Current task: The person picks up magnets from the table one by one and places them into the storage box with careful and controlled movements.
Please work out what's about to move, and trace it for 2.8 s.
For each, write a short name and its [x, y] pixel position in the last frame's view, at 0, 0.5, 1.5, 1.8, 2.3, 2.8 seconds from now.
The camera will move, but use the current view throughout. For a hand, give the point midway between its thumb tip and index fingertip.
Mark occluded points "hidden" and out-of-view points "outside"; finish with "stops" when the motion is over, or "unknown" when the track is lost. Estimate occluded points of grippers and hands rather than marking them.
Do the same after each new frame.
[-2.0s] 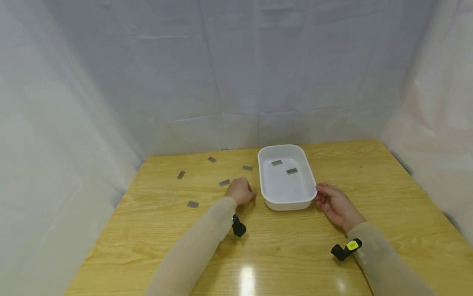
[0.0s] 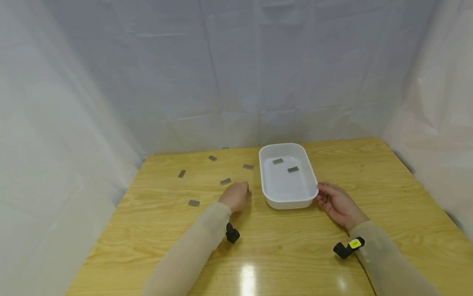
small gray rectangular magnet: [249, 193] [247, 195] hidden hidden [248, 187] [261, 173]
left hand: [243, 193] [243, 194] [240, 195] [240, 197] [245, 186] [257, 173]

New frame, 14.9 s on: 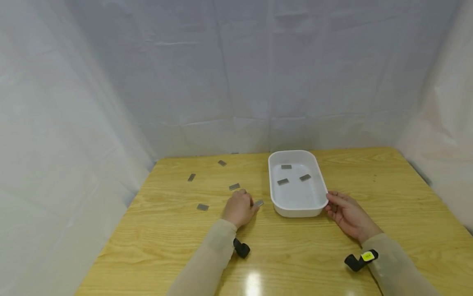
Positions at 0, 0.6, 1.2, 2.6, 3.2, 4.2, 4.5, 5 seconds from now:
small gray rectangular magnet: [259, 203] [257, 203] [252, 201] [251, 204] [249, 205] [256, 191] [267, 185] [288, 177]
left hand: [249, 205] [249, 204] [244, 200] [248, 201] [245, 202] [253, 190] [263, 185] [282, 177]

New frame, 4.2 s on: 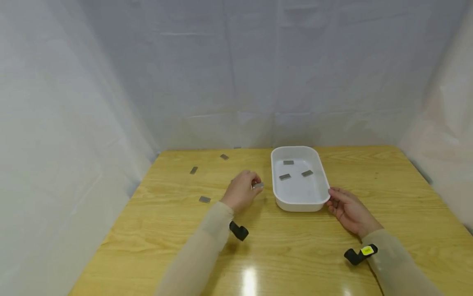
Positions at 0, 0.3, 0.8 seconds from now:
small gray rectangular magnet: [259, 186] [270, 180] [291, 173]
left hand: [256, 184] [266, 180] [285, 172]

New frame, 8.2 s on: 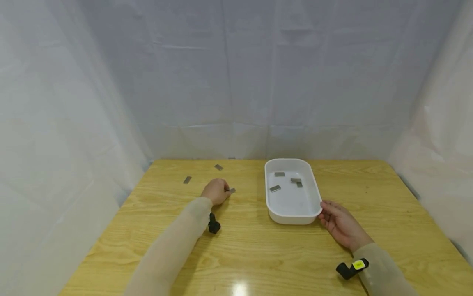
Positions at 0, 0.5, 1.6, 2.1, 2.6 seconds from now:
small gray rectangular magnet: [231, 191] [231, 191] [241, 199] [244, 203] [244, 204]
left hand: [225, 190] [225, 191] [234, 200] [237, 205] [237, 205]

